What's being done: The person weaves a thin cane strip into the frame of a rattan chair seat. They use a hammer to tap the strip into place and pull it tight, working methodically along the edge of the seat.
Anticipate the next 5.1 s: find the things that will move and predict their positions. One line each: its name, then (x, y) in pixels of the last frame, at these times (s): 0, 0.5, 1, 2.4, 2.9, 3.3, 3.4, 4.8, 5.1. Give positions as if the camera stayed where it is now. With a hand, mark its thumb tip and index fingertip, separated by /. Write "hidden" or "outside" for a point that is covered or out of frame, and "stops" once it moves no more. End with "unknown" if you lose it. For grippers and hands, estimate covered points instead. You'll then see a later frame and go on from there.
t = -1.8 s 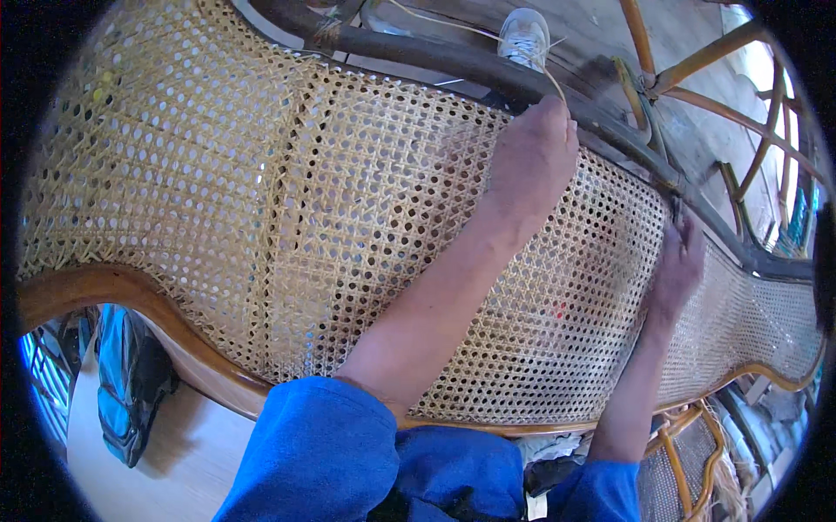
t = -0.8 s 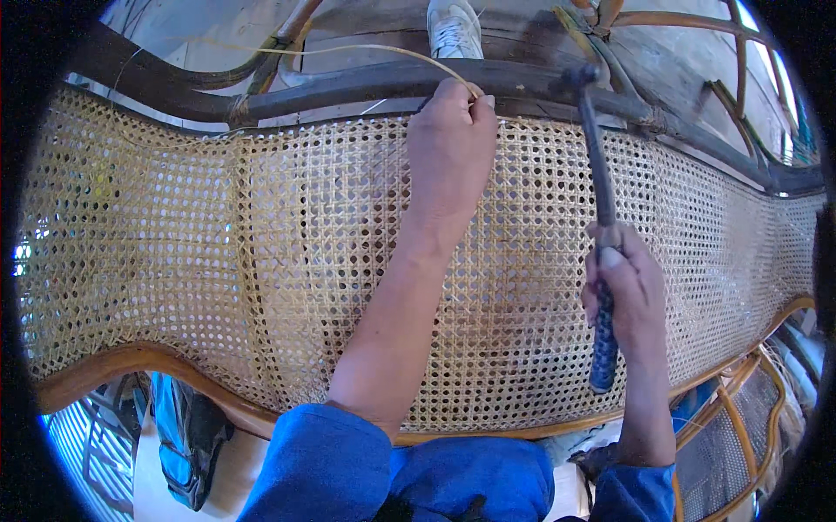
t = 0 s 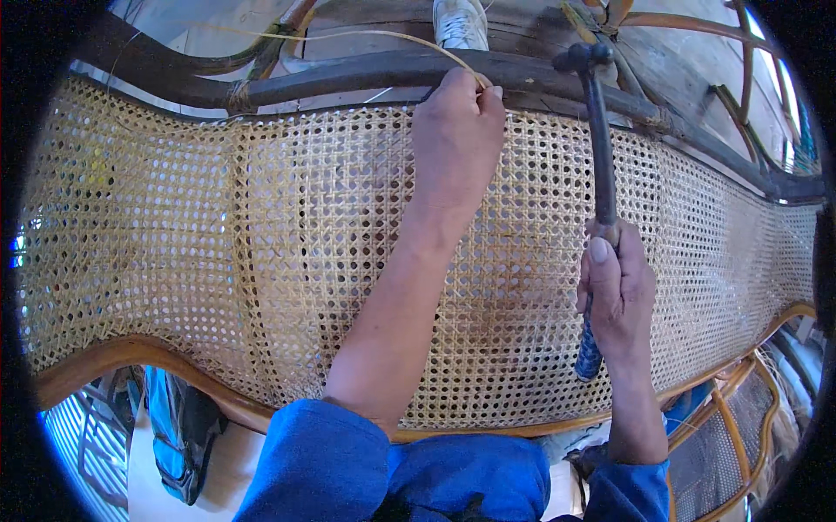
hammer with blue wrapped handle: (605, 211) (601, 208) (635, 178) (636, 159) (636, 169) (618, 161) (622, 160) (565, 221) (582, 220)
thin cane strip: (366, 33) (367, 33) (382, 31) (382, 30) (454, 48) (415, 33) (390, 30) (374, 34) (376, 34)
right hand: (593, 237)/(586, 240) (582, 260)/(598, 249) (636, 194)/(648, 190) (633, 181)/(650, 194) (632, 187)/(652, 186) (625, 180)/(646, 186) (625, 179)/(647, 189) (553, 220)/(564, 230) (563, 219)/(569, 233)

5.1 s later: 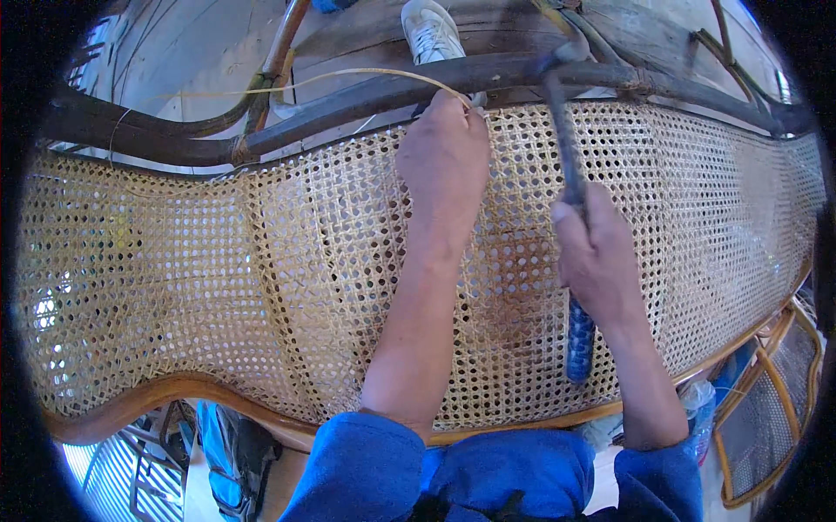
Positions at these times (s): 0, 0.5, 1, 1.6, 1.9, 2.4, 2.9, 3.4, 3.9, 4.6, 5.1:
hammer with blue wrapped handle: (575, 202) (664, 206) (664, 202) (662, 233) stops
thin cane strip: (346, 70) (348, 59) (330, 57) (386, 62) (390, 51) (361, 31) (357, 63) (360, 67) (326, 75) (338, 103) (339, 101)
small knife with dark green handle: hidden hidden hidden hidden hidden (674, 411) (674, 411) (674, 411) (673, 412) (648, 181) (533, 101)
left hand: (472, 112)/(461, 112) (486, 112)/(474, 110) (486, 106)/(474, 104) (467, 101)/(449, 99) (465, 80)/(446, 83) (434, 70)/(417, 83) (427, 72)/(414, 72) (412, 70)/(415, 77) (404, 73)/(402, 79) (478, 109)/(462, 111) (479, 118)/(467, 113)
right hand: (557, 206)/(568, 218) (659, 215)/(676, 187) (656, 212)/(672, 189) (731, 285)/(728, 274) (666, 418)/(666, 414) (602, 435)/(601, 433) (663, 387)/(672, 385) (680, 410)/(680, 407) (662, 413)/(666, 409) (652, 188)/(652, 182) (545, 126)/(554, 123)

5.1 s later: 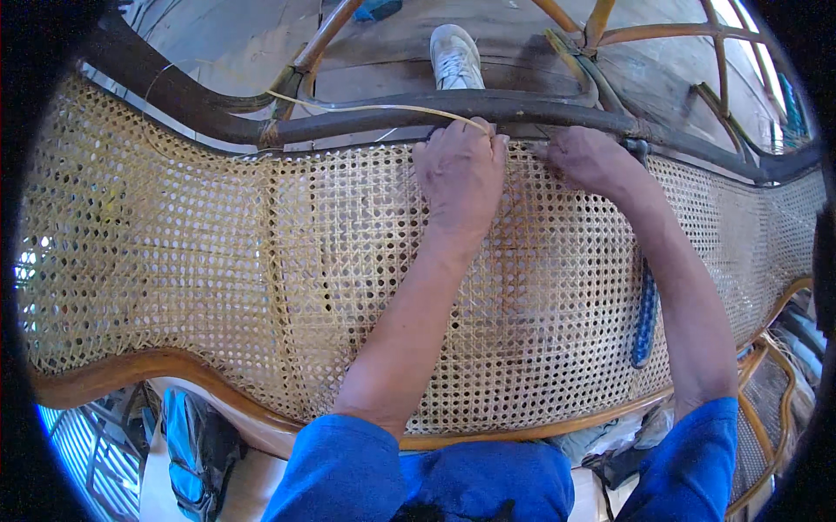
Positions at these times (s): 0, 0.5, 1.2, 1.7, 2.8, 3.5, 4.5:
thin cane strip: (372, 107) (371, 105) (373, 101) (363, 102) (373, 85) (375, 99) (411, 102)
small knife with dark green handle: (546, 137) (536, 150) (531, 144) (528, 143) (532, 139) (536, 125) (676, 176)
left hand: (497, 145)/(488, 140) (498, 144)/(487, 141) (500, 142)/(489, 139) (498, 139)/(488, 136) (497, 139)/(485, 137) (499, 136)/(490, 134) (444, 151)/(448, 131)
right hand: (552, 160)/(560, 158) (542, 154)/(554, 154) (543, 148)/(572, 156) (542, 143)/(572, 150) (537, 142)/(547, 140) (520, 123)/(534, 128) (661, 176)/(669, 162)

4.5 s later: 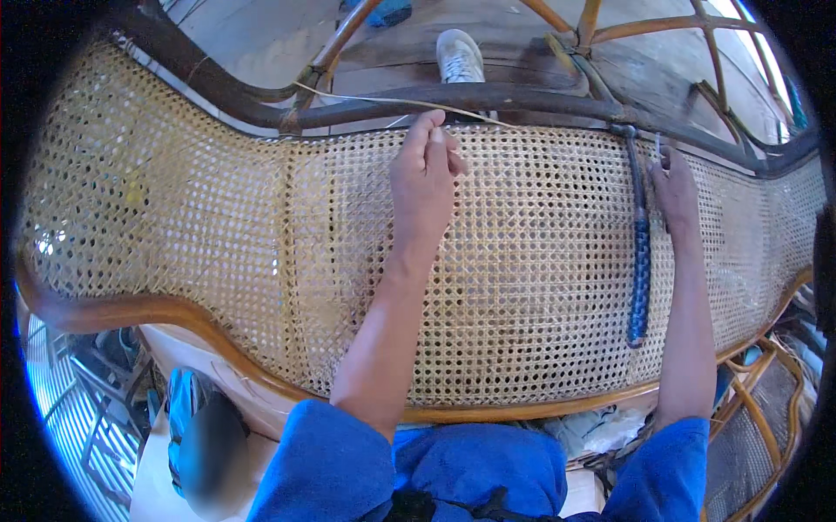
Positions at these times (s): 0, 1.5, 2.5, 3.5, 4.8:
thin cane strip: (385, 100) (385, 100) (385, 100) (385, 100) (368, 102)
small knife with dark green handle: (662, 157) (658, 185) stops
black-handled cutting pliers: hidden (575, 451) (604, 427) (606, 416) hidden
small metal nail: hidden (586, 397) (605, 425) (590, 420) hidden
left hand: (438, 135)/(443, 119) (588, 386)/(590, 379) (605, 423)/(604, 412) (586, 427)/(595, 412) (467, 112)/(472, 122)
right hand: (654, 164)/(662, 151) (575, 452)/(585, 445) (594, 438)/(589, 423) (601, 427)/(601, 421) (541, 145)/(544, 142)

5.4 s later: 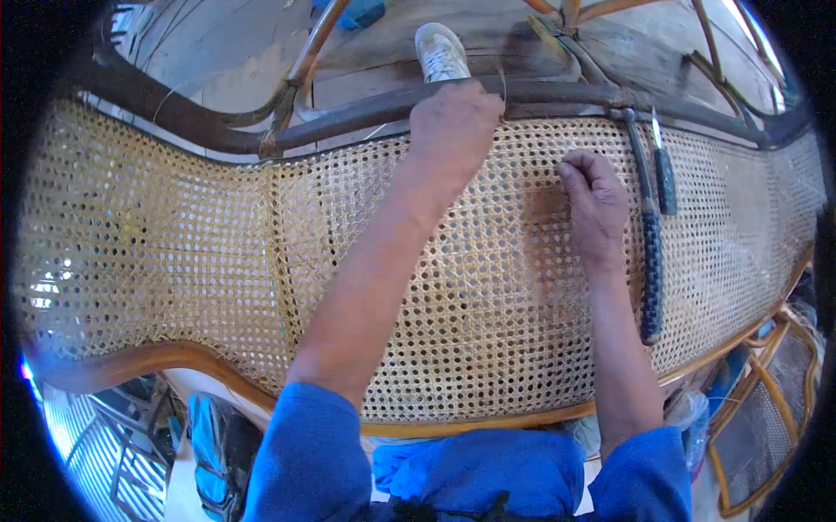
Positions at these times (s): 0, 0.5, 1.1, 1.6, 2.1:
thin cane strip: (500, 72) (485, 7) (441, 15) (425, 36) (380, 17)
left hand: (494, 116)/(491, 110) (490, 109)/(476, 108) (481, 114)/(468, 114) (482, 117)/(474, 113) (367, 173)/(364, 175)

